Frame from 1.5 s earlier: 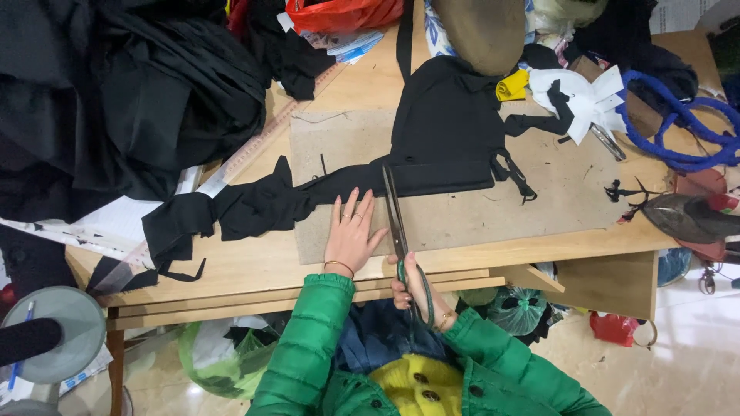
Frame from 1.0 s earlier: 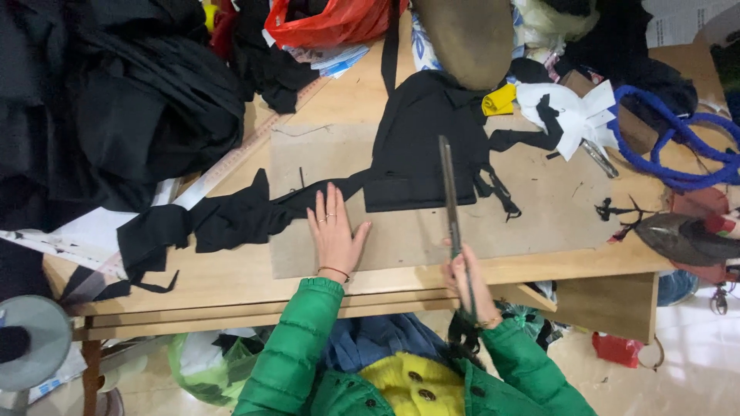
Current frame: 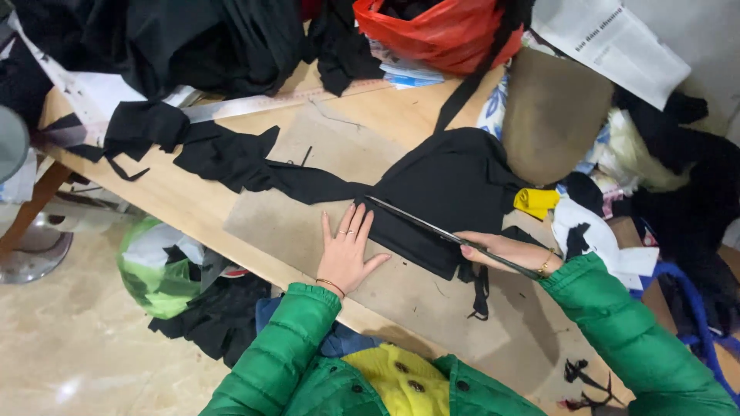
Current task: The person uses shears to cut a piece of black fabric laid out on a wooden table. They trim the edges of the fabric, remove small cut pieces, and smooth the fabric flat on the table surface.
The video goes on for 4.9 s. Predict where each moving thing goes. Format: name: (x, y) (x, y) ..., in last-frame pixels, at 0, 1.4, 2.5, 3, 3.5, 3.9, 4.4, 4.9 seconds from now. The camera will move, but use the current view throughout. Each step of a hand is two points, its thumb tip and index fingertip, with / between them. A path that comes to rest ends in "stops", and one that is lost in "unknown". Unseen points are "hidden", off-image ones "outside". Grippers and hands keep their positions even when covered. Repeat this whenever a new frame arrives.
large metal shears with green handles: (465, 243) (490, 257) (532, 301) stops
narrow black fabric strip: hidden hidden (309, 249) (260, 230) (295, 238) (308, 230) (389, 85) (365, 32)
folded black fabric band: (143, 127) (143, 127) (143, 127) (143, 127) (94, 109) (135, 104) (280, 109) (290, 145)
left hand: (391, 257)/(372, 213) (390, 256)/(379, 219) (333, 256)/(338, 248) (229, 180)/(224, 173) (50, 95)/(53, 95) (102, 77)/(108, 82) (261, 84)/(270, 93) (262, 97)/(265, 109)
right hand: (459, 244)/(450, 237) (481, 277)/(500, 262) (360, 283)/(382, 242) (356, 251)/(351, 247) (383, 265)/(383, 267) (388, 256)/(388, 263) (455, 133)/(456, 134) (369, 99)/(374, 103)

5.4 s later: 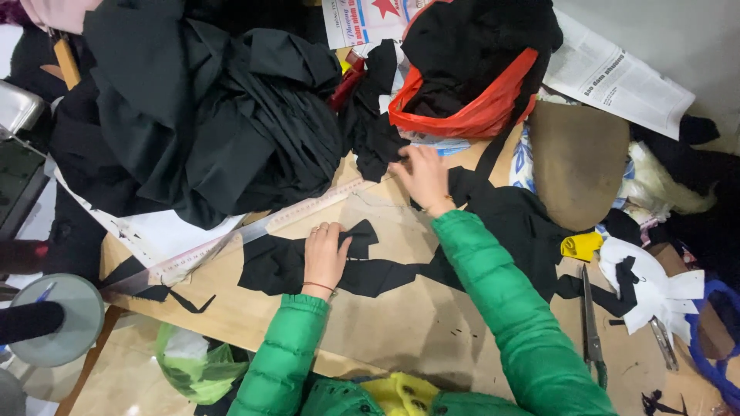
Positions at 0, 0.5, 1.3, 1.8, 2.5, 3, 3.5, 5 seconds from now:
narrow black fabric strip: (466, 185) (466, 185) (431, 176) (445, 168) (445, 168) (445, 168) (445, 168) (438, 169)
folded black fabric band: (353, 239) (353, 234) (260, 263) (203, 290) (212, 286) (213, 285) (214, 284) (213, 279)
bunch of black fabric scraps: (377, 148) (377, 148) (377, 148) (361, 149) (367, 148) (370, 146) (385, 173) (373, 235)
left hand: (351, 239)/(342, 232) (341, 210)/(357, 220) (272, 261)/(261, 262) (216, 286)/(216, 282) (225, 280)/(227, 287) (225, 280)/(223, 277) (228, 281)/(228, 282) (226, 279)/(215, 262)
right hand: (394, 168)/(402, 155) (371, 207)/(371, 206) (434, 172)/(427, 164) (361, 165)/(360, 151) (364, 163)/(368, 161) (357, 156)/(366, 141) (396, 154)/(398, 156) (438, 174)/(456, 156)

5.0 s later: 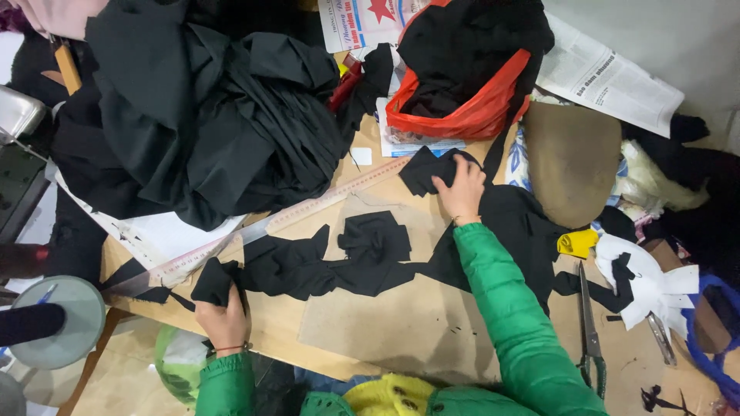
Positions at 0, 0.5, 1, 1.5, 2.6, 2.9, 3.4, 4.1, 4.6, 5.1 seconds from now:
large metal shears with green handles: (589, 332) (589, 332) (589, 332) (589, 332) (589, 332) (589, 332) (589, 332) (588, 336) (622, 338) (624, 350)
large black fabric piece with a long ragged tail: (515, 231) (515, 231) (515, 231) (515, 231) (515, 231) (515, 231) (515, 231) (515, 231) (515, 257) (507, 276)
narrow black fabric strip: (437, 170) (438, 160) (455, 158) stops
folded black fabric band: (215, 282) (218, 279) (214, 284) (335, 245) (264, 305) (309, 281) (233, 239) (210, 225) stops
bunch of black fabric scraps: (375, 237) (375, 237) (391, 211) (412, 186) stops
small black fabric piece: hidden hidden (352, 113) (352, 113) (357, 119) (344, 228) hidden hidden hidden hidden
left hand: (229, 282)/(217, 265) (229, 277)/(224, 265) (220, 276)/(215, 267) (305, 232)/(326, 216) (276, 297)/(271, 287) (328, 285)/(294, 254) (238, 237)/(235, 223) (404, 310)/(406, 284) (413, 283)/(407, 279) (391, 302)/(387, 308)
right hand: (437, 175)/(455, 157) (445, 168)/(451, 148) (395, 205)/(393, 194) (342, 279)/(338, 227) (365, 158)/(356, 145) (358, 263)/(345, 230) (435, 308)/(436, 282) (578, 344)/(601, 341) (598, 331)/(621, 328) (517, 324)/(516, 322)

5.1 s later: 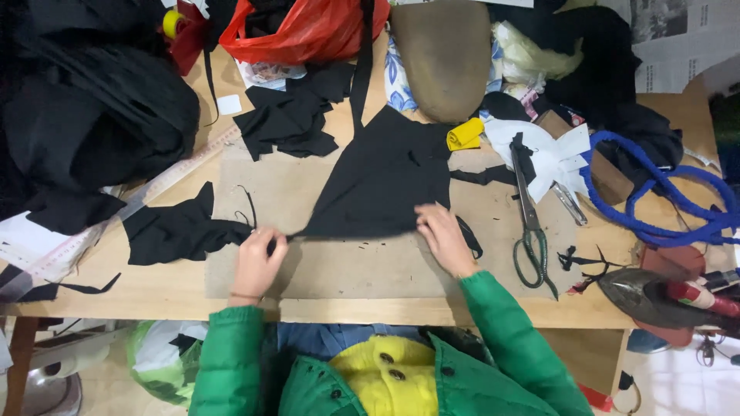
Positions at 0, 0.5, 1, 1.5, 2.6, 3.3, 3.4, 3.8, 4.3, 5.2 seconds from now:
large black fabric piece with a long ragged tail: (384, 179) (387, 209) (387, 185) (390, 184) (352, 187) (350, 201) stops
left hand: (284, 237)/(283, 244) (301, 264)/(306, 258) (323, 201)/(316, 181) (335, 222)/(326, 223) (291, 240)/(286, 230) (296, 254)/(284, 246) (294, 258)/(283, 249) (291, 273)/(283, 261) (292, 263)/(287, 253) (301, 235)/(281, 217)
right hand: (418, 226)/(418, 225) (435, 285)/(437, 292) (463, 194)/(469, 185) (445, 234)/(446, 234) (420, 244)/(419, 234) (419, 250)/(422, 244) (422, 255)/(424, 249) (423, 266)/(426, 257) (433, 254)/(428, 249) (397, 271)/(403, 238)

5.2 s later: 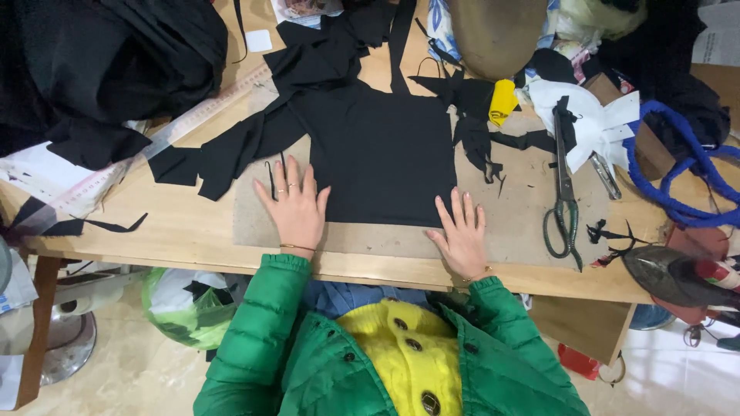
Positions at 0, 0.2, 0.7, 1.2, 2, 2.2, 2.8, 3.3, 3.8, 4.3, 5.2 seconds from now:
folded black fabric band: (98, 147) (98, 147) (98, 147) (98, 147) (92, 145) (276, 184) (393, 269) (404, 218) (402, 191) (394, 211) (396, 215)
left hand: (333, 189)/(313, 168) (375, 219)/(367, 183) (389, 243)/(389, 205) (313, 220)/(297, 189) (104, 137)/(102, 137) (266, 176)/(268, 175) (374, 260)/(375, 252) (351, 209)/(353, 204) (346, 190)/(344, 190) (340, 217)/(335, 206) (373, 210)/(368, 205)
right hand: (427, 231)/(436, 199) (427, 231)/(437, 198) (398, 240)/(409, 202) (433, 232)/(446, 201) (397, 227)/(402, 190) (377, 239)/(379, 195) (416, 262)/(415, 260) (454, 221)/(450, 214) (458, 199)/(456, 190) (456, 218)/(457, 209) (432, 220)/(436, 215)

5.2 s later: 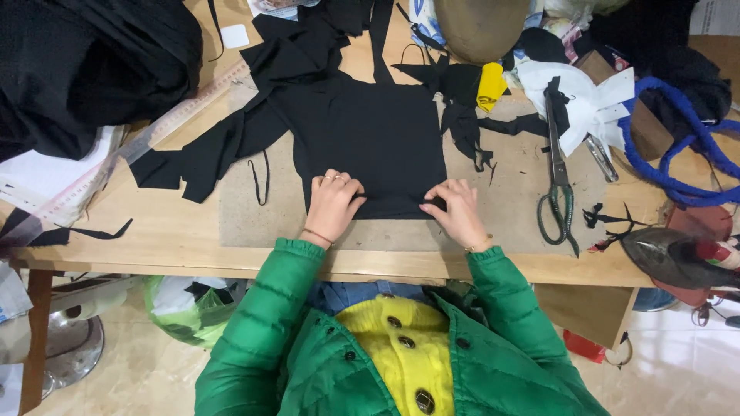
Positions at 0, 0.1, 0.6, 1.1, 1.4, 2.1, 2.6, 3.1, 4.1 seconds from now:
folded black fabric band: (387, 205) (390, 204) (375, 200) (373, 194) (370, 196) (372, 195) (370, 195) (373, 195) (375, 199)
left hand: (362, 200)/(358, 196) (361, 208)/(354, 205) (331, 200)/(324, 202) (326, 193)/(308, 181) (323, 210)/(301, 192) (321, 197)/(309, 205) (318, 199)/(302, 198) (318, 201)/(314, 194) (323, 217)/(326, 213)
right hand: (424, 208)/(427, 202) (425, 215)/(430, 209) (418, 189)/(420, 174) (411, 178)/(417, 158) (409, 177)/(417, 150) (410, 175)/(413, 171) (417, 169)/(417, 160) (422, 169)/(414, 173) (433, 196)/(429, 193)

